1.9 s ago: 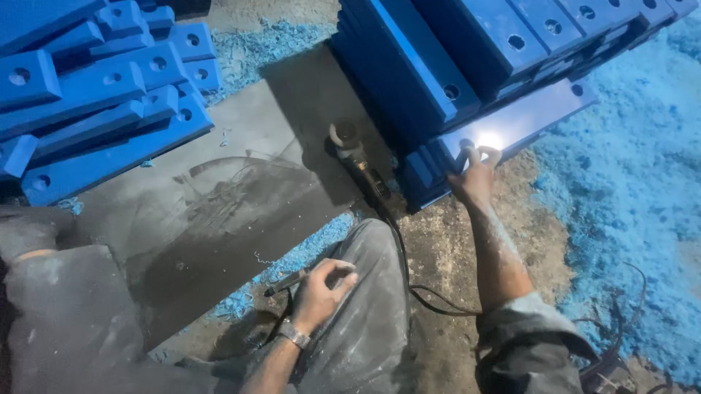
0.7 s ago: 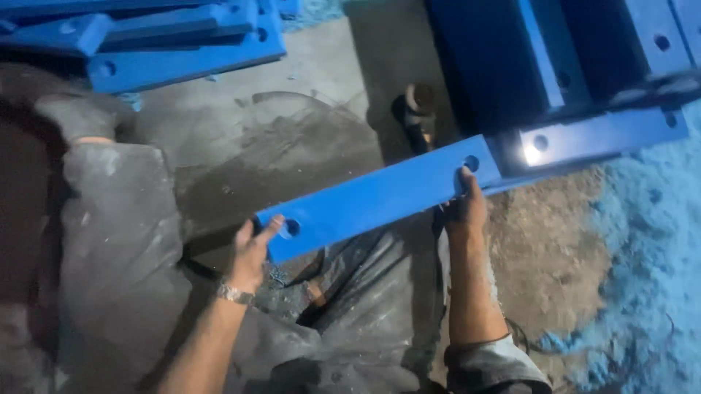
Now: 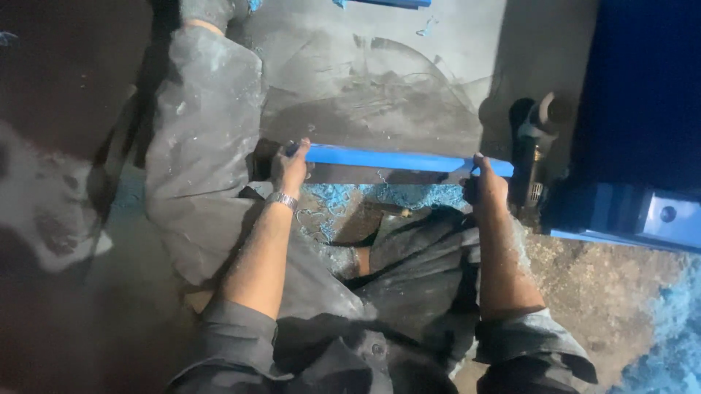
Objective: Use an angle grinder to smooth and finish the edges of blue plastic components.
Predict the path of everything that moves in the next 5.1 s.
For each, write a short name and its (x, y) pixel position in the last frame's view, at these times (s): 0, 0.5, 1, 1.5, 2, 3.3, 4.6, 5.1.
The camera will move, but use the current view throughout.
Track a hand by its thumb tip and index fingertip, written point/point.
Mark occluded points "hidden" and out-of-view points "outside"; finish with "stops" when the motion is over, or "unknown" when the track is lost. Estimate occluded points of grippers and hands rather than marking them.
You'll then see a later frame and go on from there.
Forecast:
blue plastic bar with two holes: (400, 161) (391, 145) (384, 150) (383, 153) (375, 149) (377, 151) (386, 145) (386, 146)
grey corded angle grinder: (533, 153) (533, 153) (522, 132) (532, 148) (572, 194) (476, 189) (468, 194) (403, 186)
left hand: (306, 138)/(305, 147) (306, 139)/(279, 130) (348, 166)/(344, 135) (357, 162)/(351, 146) (352, 158)/(347, 141) (348, 161)/(349, 144) (309, 156)/(311, 139) (304, 155)/(310, 139)
right hand: (477, 155)/(472, 167) (484, 176)/(490, 182) (495, 164)/(543, 153) (521, 171)/(533, 165) (572, 241)/(541, 206) (458, 220)/(496, 183) (448, 217)/(487, 184) (387, 215)/(424, 172)

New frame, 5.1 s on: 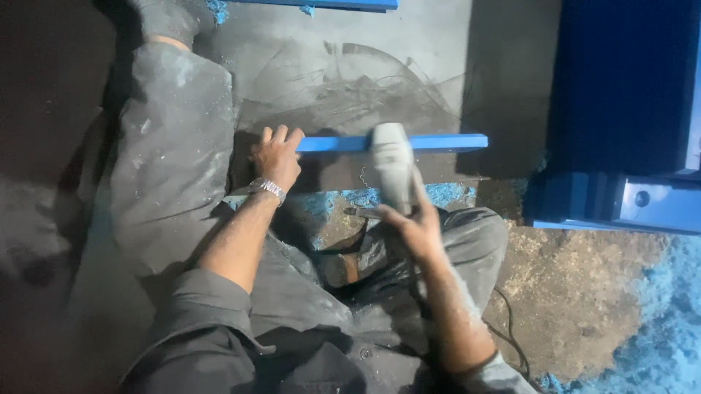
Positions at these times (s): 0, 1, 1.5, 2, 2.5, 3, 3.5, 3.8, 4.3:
blue plastic bar with two holes: (375, 143) (370, 143) (419, 157) (427, 156) (445, 155) (443, 153) (443, 149) (441, 152) (436, 158)
grey corded angle grinder: (394, 181) (452, 185) (490, 206) (454, 203) (361, 194) (423, 194) (405, 192) (411, 200) (352, 202)
left hand: (295, 156)/(300, 140) (297, 159)/(298, 141) (344, 169)/(349, 152) (344, 170)/(340, 154) (340, 165)/(340, 151) (341, 162)/(349, 148) (338, 154)/(348, 148) (351, 161)/(349, 148) (342, 167)/(345, 155)
right hand: (379, 210)/(413, 166) (432, 208)/(464, 179) (473, 231)/(505, 197) (436, 228)/(470, 194) (354, 231)/(380, 180) (409, 222)/(443, 184) (390, 230)/(418, 185) (404, 233)/(436, 194) (345, 235)/(369, 188)

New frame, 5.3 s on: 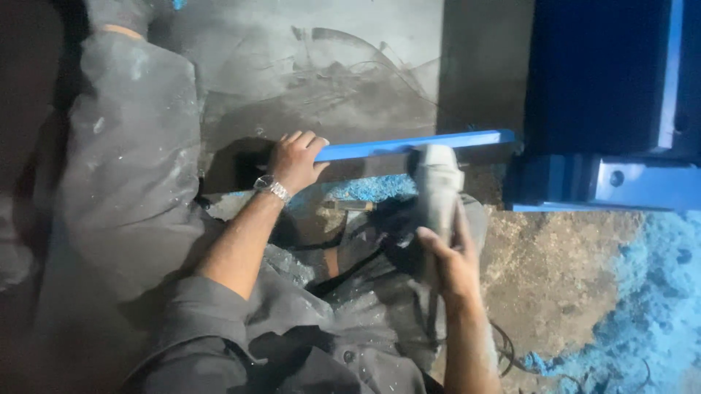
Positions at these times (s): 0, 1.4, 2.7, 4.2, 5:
blue plastic bar with two holes: (405, 146) (364, 153) (350, 113) (418, 133) (423, 143)
grey corded angle grinder: (438, 202) (483, 186) (485, 245) (495, 264) (530, 292)
left hand: (325, 163)/(325, 146) (288, 167)/(286, 156) (366, 124)/(371, 85) (431, 172)/(438, 142) (422, 181)/(442, 151)
right hand: (426, 232)/(458, 199) (473, 199)/(496, 176) (458, 287)/(497, 237) (463, 331)/(526, 266) (502, 353)/(548, 286)

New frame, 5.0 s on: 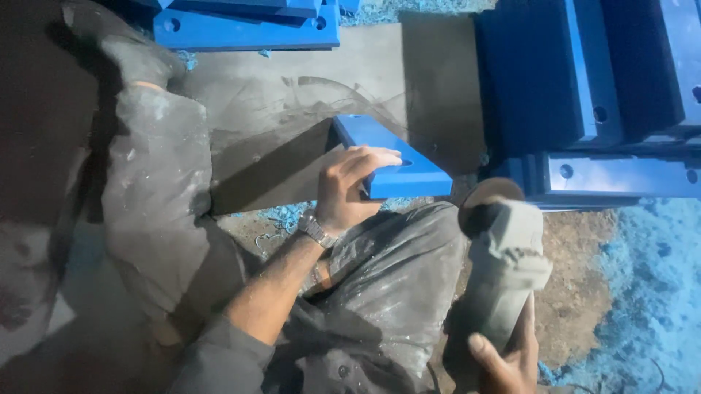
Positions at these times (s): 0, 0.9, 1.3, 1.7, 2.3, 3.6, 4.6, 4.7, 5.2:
blue plastic bar with two holes: (383, 155) (384, 170) (383, 169) (376, 123) (303, 165) (311, 170) stops
grey corded angle grinder: (501, 279) (429, 309) (525, 313) (505, 288) (465, 211) (413, 186) (420, 186) (412, 188) (343, 199)
left hand: (389, 188)/(397, 159) (399, 225)/(393, 191) (394, 203)/(381, 174) (359, 135)/(344, 110) (348, 170)/(353, 160) (293, 180)/(286, 169) (292, 180)/(285, 169) (292, 181)/(285, 169) (284, 170)/(285, 170)
right hand: (481, 335)/(519, 275) (423, 379)/(454, 304) (503, 354)/(543, 307) (487, 327)/(520, 284) (449, 247)/(479, 217) (401, 216)/(433, 180) (404, 209)/(437, 179) (395, 210)/(429, 181) (334, 235)/(358, 190)

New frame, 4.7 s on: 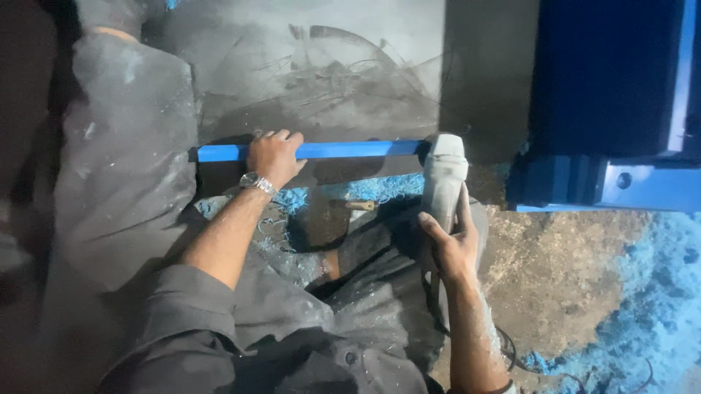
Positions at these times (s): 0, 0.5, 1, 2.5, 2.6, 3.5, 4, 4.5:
blue plastic bar with two holes: (323, 150) (325, 152) (323, 152) (321, 156) (333, 150) (395, 143) (399, 143) (401, 146)
grey corded angle grinder: (444, 192) (363, 199) (390, 197) (499, 199) (501, 199) (431, 193) (375, 196) (382, 192)
left hand: (302, 161)/(295, 147) (293, 148)/(295, 148) (298, 157)/(296, 148) (304, 164)/(296, 149) (317, 163)/(311, 147) (309, 161)/(304, 146) (289, 152)/(301, 139) (302, 158)/(301, 145)
right hand: (422, 218)/(462, 184) (350, 241)/(381, 188) (380, 229)/(421, 188) (486, 210)/(511, 186) (481, 221)/(514, 193) (411, 224)/(452, 184) (359, 236)/(393, 183) (369, 228)/(410, 183)

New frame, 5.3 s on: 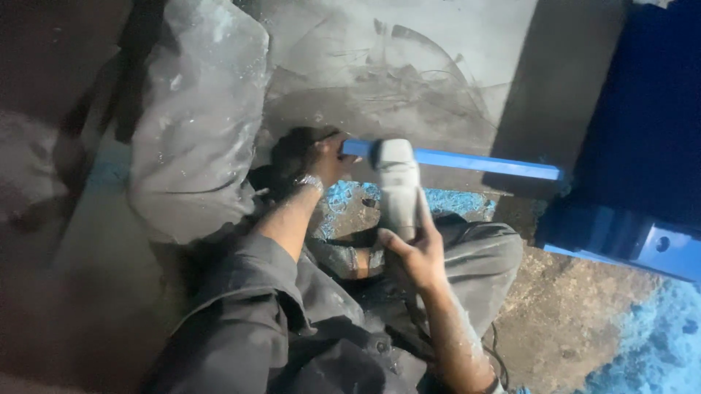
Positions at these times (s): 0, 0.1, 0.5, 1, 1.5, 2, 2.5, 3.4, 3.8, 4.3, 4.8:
blue plastic bar with two holes: (451, 160) (453, 159) (457, 158) (453, 156) (448, 152) (439, 92) (465, 120) (404, 128) (406, 127) (401, 128) (395, 126)
grey corded angle grinder: (399, 197) (383, 194) (437, 206) (376, 195) (523, 215) (540, 258) (565, 287) (498, 256) (475, 257) (493, 255) (477, 258)
left hand: (354, 157)/(347, 142) (355, 157)/(353, 139) (345, 144)/(347, 144) (357, 159)/(358, 140) (360, 151)/(354, 136) (375, 91)/(355, 58) (456, 142)/(479, 105) (382, 160)/(423, 136) (414, 178)/(429, 137) (413, 179)/(428, 140) (414, 184)/(428, 140)
right hand: (384, 233)/(422, 191) (372, 234)/(409, 188) (412, 240)/(449, 200) (367, 229)/(397, 183) (510, 221)/(533, 197) (519, 281)/(556, 249) (517, 349)/(571, 277) (464, 326)/(519, 256) (444, 330)/(507, 258) (453, 328)/(499, 259) (443, 333)/(493, 262)

